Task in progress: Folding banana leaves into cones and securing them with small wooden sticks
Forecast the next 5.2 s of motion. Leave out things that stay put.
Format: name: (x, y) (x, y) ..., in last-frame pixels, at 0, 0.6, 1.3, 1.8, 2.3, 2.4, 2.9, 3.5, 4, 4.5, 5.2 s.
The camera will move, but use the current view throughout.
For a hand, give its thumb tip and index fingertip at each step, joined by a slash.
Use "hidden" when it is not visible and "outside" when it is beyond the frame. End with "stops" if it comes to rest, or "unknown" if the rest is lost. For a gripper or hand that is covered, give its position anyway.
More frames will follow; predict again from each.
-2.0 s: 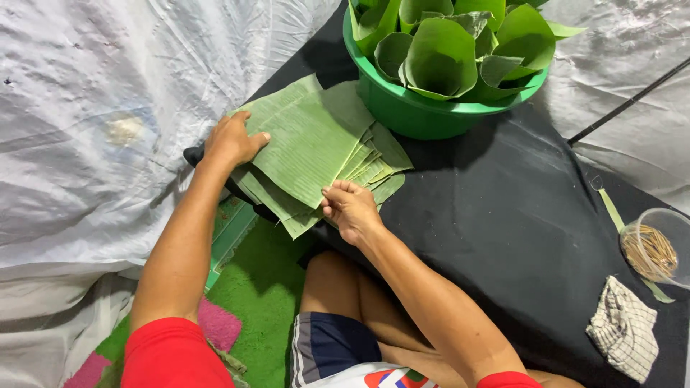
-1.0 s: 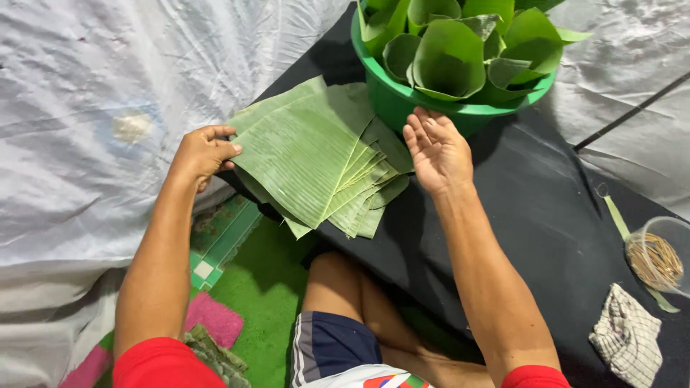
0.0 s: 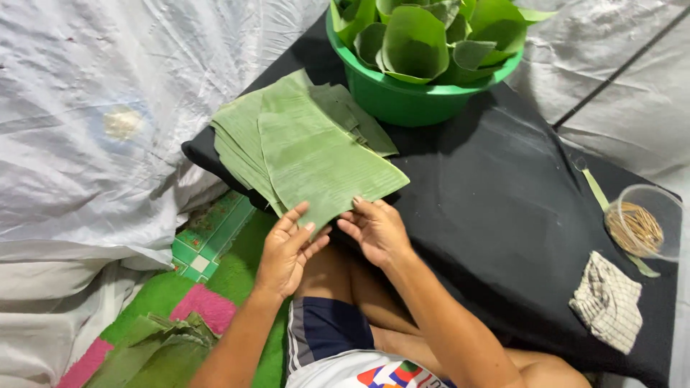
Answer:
tapered banana leaf piece: (321, 167) (428, 223) (488, 248) (485, 245) (468, 236) (510, 253) (522, 260) (482, 244) (508, 249) (481, 243) (519, 248)
white checked cloth: (607, 301) (607, 301) (589, 296) (588, 297) (495, 230) (452, 211) (468, 223) (549, 253) (447, 209) (533, 222) (460, 224)
left hand: (310, 229)/(305, 209) (356, 198)/(351, 175) (406, 217)/(411, 203) (408, 214)/(413, 200) (413, 220)/(419, 203) (416, 220)/(420, 203) (409, 222)/(417, 205) (407, 230)/(413, 209) (428, 231)/(426, 210) (427, 234)/(427, 211) (420, 221)/(424, 201)
right hand: (356, 198)/(362, 203) (495, 250)/(496, 244) (582, 289)/(615, 275) (593, 298)/(603, 291) (507, 238)/(514, 229) (458, 216)/(464, 207) (465, 234)/(472, 217) (541, 259)/(554, 247) (437, 223)/(445, 207) (525, 229)/(535, 218) (453, 241)/(466, 222)

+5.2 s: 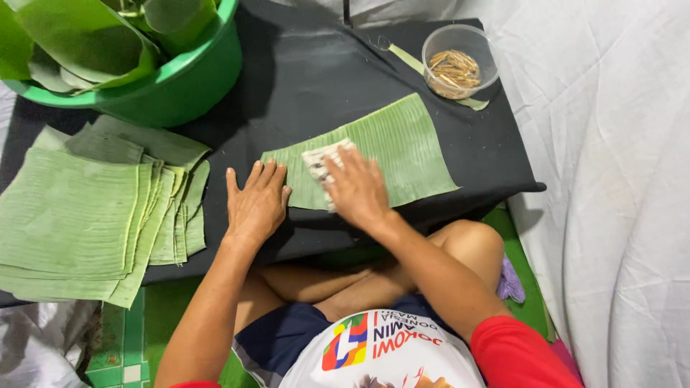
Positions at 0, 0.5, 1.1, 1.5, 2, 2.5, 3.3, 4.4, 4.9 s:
tapered banana leaf piece: (383, 151) (358, 162) (401, 149) (365, 163) (388, 140) (358, 156) (386, 130) (331, 164) (381, 144)
white checked cloth: (327, 164) (430, 143) (345, 161) (411, 137) (331, 155) (395, 142) (339, 144) (346, 128) (304, 150)
left hand: (287, 187)/(281, 166) (320, 209)/(298, 166) (342, 217)/(328, 170) (345, 214)/(328, 167) (332, 205)/(318, 168) (290, 192)/(292, 170) (292, 189)/(286, 167) (293, 191)/(286, 171) (295, 193)/(289, 174)
right hand: (327, 184)/(327, 159) (429, 151)/(433, 133) (348, 171)/(347, 155) (413, 144)/(416, 131) (328, 176)/(329, 154) (391, 156)/(393, 137) (339, 162)/(336, 142) (346, 145)/(342, 128) (310, 159)/(301, 145)

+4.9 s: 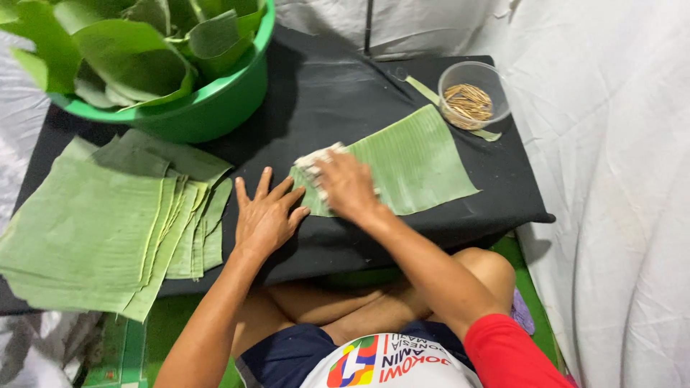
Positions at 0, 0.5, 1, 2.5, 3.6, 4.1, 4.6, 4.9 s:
tapered banana leaf piece: (394, 167) (374, 177) (391, 170) (377, 179) (419, 160) (384, 177) (376, 181) (373, 181)
white checked cloth: (318, 168) (398, 125) (315, 176) (423, 174) (366, 157) (456, 162) (491, 173) (491, 173)
left hand: (307, 210)/(302, 190) (307, 210)/(301, 190) (300, 206)/(300, 190) (317, 212)/(310, 182) (316, 212)/(309, 182) (315, 213)/(310, 182) (324, 214)/(321, 156) (306, 172)/(313, 163)
right hand: (323, 177)/(315, 163) (395, 136)/(394, 122) (310, 197)/(309, 177) (418, 176)/(417, 168) (362, 169)/(359, 154) (451, 174)/(452, 158) (398, 161)/(382, 129) (401, 165)/(382, 127)

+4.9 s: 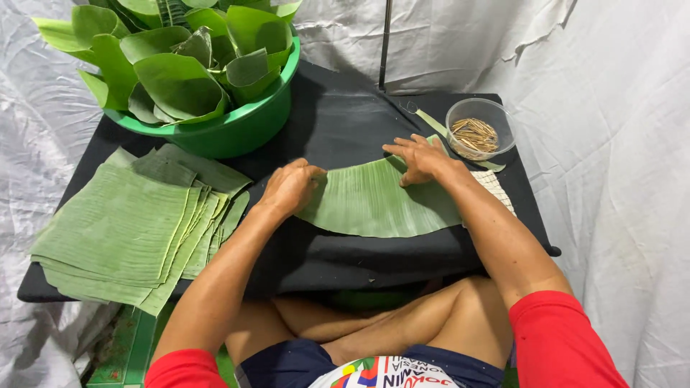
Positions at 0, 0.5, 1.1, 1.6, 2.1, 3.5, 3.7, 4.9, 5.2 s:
tapered banana leaf piece: (377, 198) (364, 199) (361, 203) (370, 132) (377, 183) (376, 181) (378, 180) (372, 187) (387, 180)
white checked cloth: (492, 191) (492, 191) (492, 191) (492, 191) (465, 185) (422, 178) (440, 178) (387, 153) (322, 169)
left hand: (314, 187)/(322, 179) (294, 175)/(302, 170) (277, 177)/(284, 168) (271, 156)/(279, 158) (300, 209)/(303, 214) (305, 214)/(305, 209) stops
right hand: (404, 185)/(387, 148) (389, 181)/(375, 141) (401, 166)/(400, 157) (442, 137)/(440, 148) (462, 196)/(477, 174) (418, 194)/(419, 176) (435, 191)/(436, 177) (392, 157)/(391, 155) (320, 183)/(314, 171)

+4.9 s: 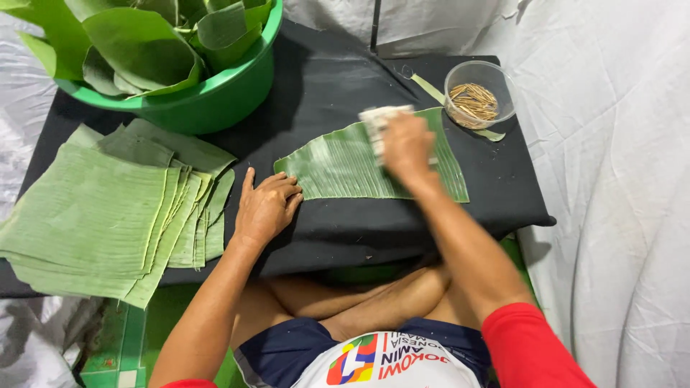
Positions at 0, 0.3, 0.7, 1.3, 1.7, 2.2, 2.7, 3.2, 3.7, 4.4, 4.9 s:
tapered banana leaf piece: (369, 164) (384, 156) (372, 159) (388, 159) (374, 159) (387, 157) (377, 158) (387, 157) (376, 159) (377, 160) (388, 154)
white checked cloth: (384, 126) (315, 145) (404, 111) (321, 159) (414, 136) (330, 169) (432, 160) (339, 170) (426, 160) (431, 164) (345, 173)
left hand: (299, 197)/(299, 191) (301, 197)/(299, 190) (300, 196)/(299, 190) (300, 197)/(298, 191) (300, 197)/(299, 191) (300, 198)/(298, 190) (299, 199)/(299, 192) (311, 199)/(310, 181) stops
right hand: (389, 131)/(388, 128) (313, 162)/(306, 149) (400, 122)/(401, 111) (318, 172)/(316, 156) (410, 145)/(414, 132) (327, 185)/(326, 165) (427, 169)/(430, 154) (337, 185)/(338, 165) (417, 173)/(422, 157) (433, 167)/(432, 156) (340, 191)/(337, 174)

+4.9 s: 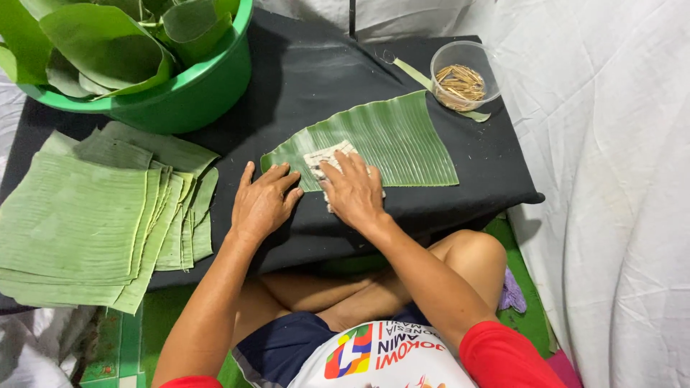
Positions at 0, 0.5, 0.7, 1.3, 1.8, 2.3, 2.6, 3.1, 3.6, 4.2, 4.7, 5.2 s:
tapered banana leaf piece: (373, 143) (358, 148) (361, 148) (363, 151) (342, 156) (368, 148) (344, 158) (338, 164) (363, 154) (392, 150) (347, 158) (336, 160)
white checked cloth: (328, 162) (386, 155) (407, 153) (404, 145) (356, 136) (408, 125) (357, 128) (352, 122) (398, 110) (336, 131) (368, 122) (350, 122)
left hand: (299, 192)/(297, 175) (301, 192)/(299, 175) (301, 192)/(299, 174) (301, 193)/(299, 176) (300, 192)/(299, 174) (302, 194)/(310, 160) (310, 177)/(311, 157) (310, 181)/(311, 142) stops
right hand: (326, 182)/(323, 165) (382, 172)/(382, 158) (402, 170)/(403, 155) (406, 154)/(405, 143) (354, 151)/(353, 137) (404, 138)/(405, 125) (360, 135)/(356, 122) (350, 135)/(348, 121) (393, 121)/(394, 107) (333, 145)/(331, 132) (361, 135)/(360, 122) (348, 137)/(347, 124)

